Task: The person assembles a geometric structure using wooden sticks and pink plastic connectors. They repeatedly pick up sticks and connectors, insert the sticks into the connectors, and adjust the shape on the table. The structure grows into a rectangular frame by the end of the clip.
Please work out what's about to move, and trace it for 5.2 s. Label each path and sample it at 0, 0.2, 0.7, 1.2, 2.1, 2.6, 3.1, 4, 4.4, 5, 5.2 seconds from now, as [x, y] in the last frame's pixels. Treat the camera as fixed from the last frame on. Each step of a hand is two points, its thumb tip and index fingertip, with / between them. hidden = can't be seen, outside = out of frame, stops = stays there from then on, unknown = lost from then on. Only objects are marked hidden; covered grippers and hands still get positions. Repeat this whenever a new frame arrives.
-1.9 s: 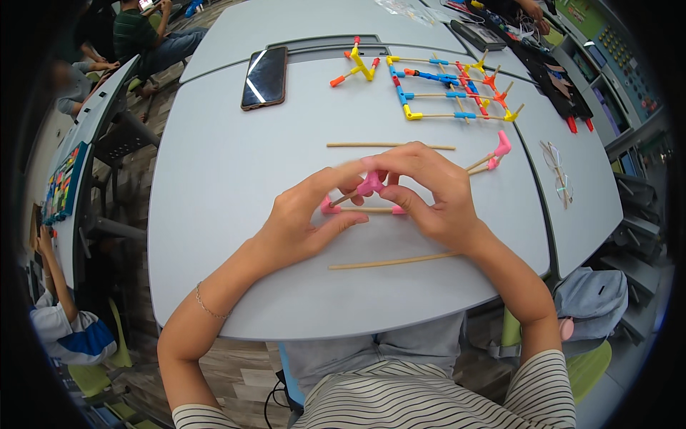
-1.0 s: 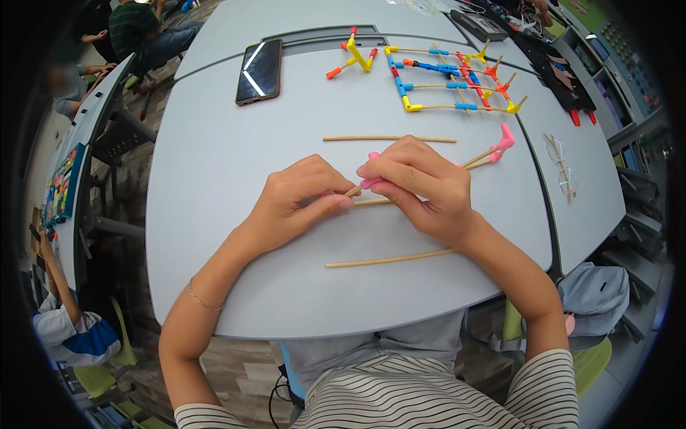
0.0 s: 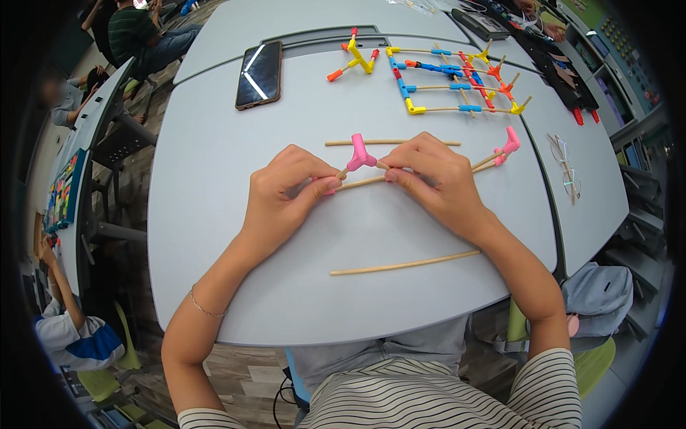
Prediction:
stick triangle with pink connectors: [361, 172] [362, 171] [359, 165] [359, 169] [350, 169] [344, 182] [345, 189] [313, 184] [310, 193] [307, 197] [306, 203]
long wooden stick: [392, 142] [392, 142] [392, 142] [392, 142] [392, 142] [392, 142] [392, 142] [392, 167] [399, 164] [397, 157] [393, 162]
left hand: [330, 181]/[333, 178] [329, 179]/[334, 179] [324, 195]/[327, 180] [322, 189]/[325, 181] [315, 192]/[319, 178] [336, 178]/[337, 148] [338, 181]/[352, 153] [293, 157]/[298, 143] [296, 165]/[310, 153] [307, 171]/[313, 158] [317, 177]/[319, 163]
right hand: [390, 174]/[387, 165] [390, 173]/[388, 166] [397, 174]/[394, 163] [395, 180]/[394, 172] [394, 183]/[386, 166] [380, 197]/[373, 179] [374, 206]/[373, 195] [400, 169]/[400, 161] [403, 164]/[406, 162] [399, 158]/[402, 156] [393, 160]/[394, 159]

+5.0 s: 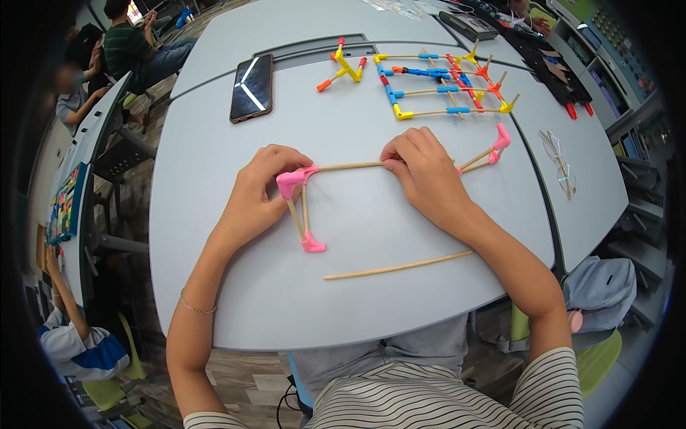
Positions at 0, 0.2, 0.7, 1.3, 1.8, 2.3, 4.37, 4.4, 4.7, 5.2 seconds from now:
stick triangle with pink connectors: [301, 206] [300, 212] [309, 212] [292, 209] [301, 206] [320, 216] [270, 179] stops
stick triangle with pink connectors: [483, 154] [483, 154] [483, 154] [483, 154] [483, 154] [483, 154] [498, 202] [499, 203] [476, 188] [463, 155]
long wooden stick: [384, 163] [380, 168] [380, 165] [363, 168] [363, 168] [392, 170] [356, 143] stops
long wooden stick: [400, 267] [400, 267] [400, 267] [398, 241] [381, 240] [402, 245] [373, 211] stops
left hand: [300, 180]/[305, 168] [310, 186]/[312, 172] [314, 187]/[315, 170] [278, 222]/[276, 177] [303, 259]/[303, 243] [323, 271]/[323, 257] [248, 251]/[236, 234] [251, 261]/[239, 243] [365, 253]/[370, 229] [398, 180]/[398, 159]
right hand: [389, 164]/[392, 162] [384, 166]/[385, 165] [378, 169]/[384, 162] [380, 248]/[387, 239] [361, 246]/[367, 239] [347, 268]/[356, 248] [484, 175]/[500, 171] [482, 174]/[497, 171] [472, 149]/[492, 158] [444, 148]/[464, 114]

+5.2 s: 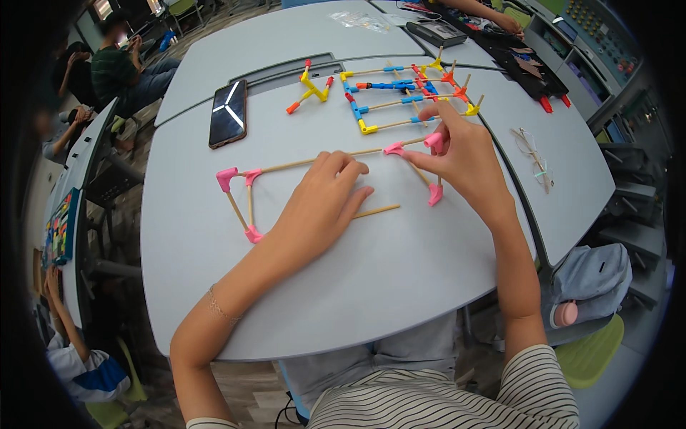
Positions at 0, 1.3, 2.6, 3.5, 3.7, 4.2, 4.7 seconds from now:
stick triangle with pink connectors: [243, 196] [243, 196] [241, 200] [244, 212] [244, 213] [240, 194] [245, 174]
stick triangle with pink connectors: [422, 162] [404, 179] [408, 177] [402, 177] [399, 177] [395, 176] [401, 170]
long wooden stick: [316, 160] [311, 164] [315, 166] [319, 167] [316, 169] [314, 160] [326, 147]
long wooden stick: [354, 216] [354, 216] [333, 226] [366, 222] [307, 241] [316, 227] [320, 215]
left hand: [365, 192]/[364, 172] [364, 158]/[360, 153] [368, 159]/[364, 156] [383, 191]/[378, 179] [390, 222]/[386, 212] [378, 218]/[376, 212] [374, 218]/[373, 213]
right hand: [408, 157]/[426, 122] [423, 177]/[415, 155] [401, 159]/[396, 151] [392, 156]/[385, 150] [394, 153]/[386, 140] [405, 221]/[402, 209] [405, 217]/[403, 205]

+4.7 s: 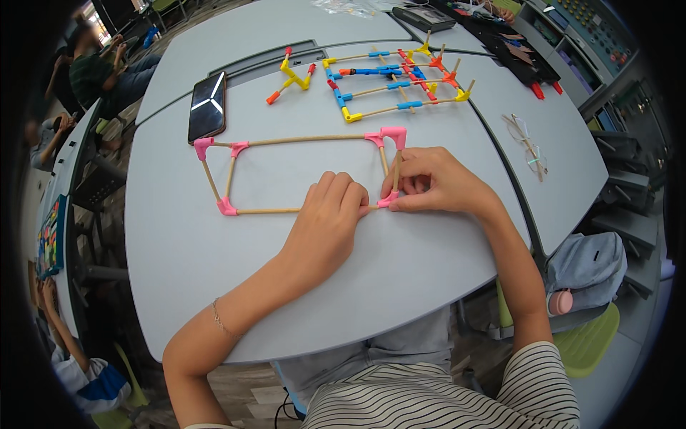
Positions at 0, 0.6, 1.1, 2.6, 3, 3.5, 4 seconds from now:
stick triangle with pink connectors: [222, 171] [217, 189] [201, 182] [228, 198] [242, 217] [291, 265] [300, 263]
stick triangle with pink connectors: [388, 160] [378, 161] [379, 153] [385, 150] [394, 151] [407, 144] [374, 119]
long wooden stick: [307, 138] [298, 146] [282, 153] [293, 148] [299, 158] [321, 179] [303, 178]
long wooden stick: [303, 210] [301, 218] [305, 219] [315, 216] [331, 226] [396, 220] [380, 214]
left hand: [361, 210]/[359, 205] [364, 207]/[362, 202] [289, 207]/[271, 186] [182, 167]/[215, 162] [203, 163]/[236, 170] [315, 289]/[299, 253] [308, 287]/[303, 253]
right hand: [393, 208]/[391, 196] [384, 213]/[383, 195] [390, 187]/[387, 168] [436, 85]/[395, 100] [439, 83]/[408, 91] [311, 300]/[307, 272] [320, 287]/[306, 273]

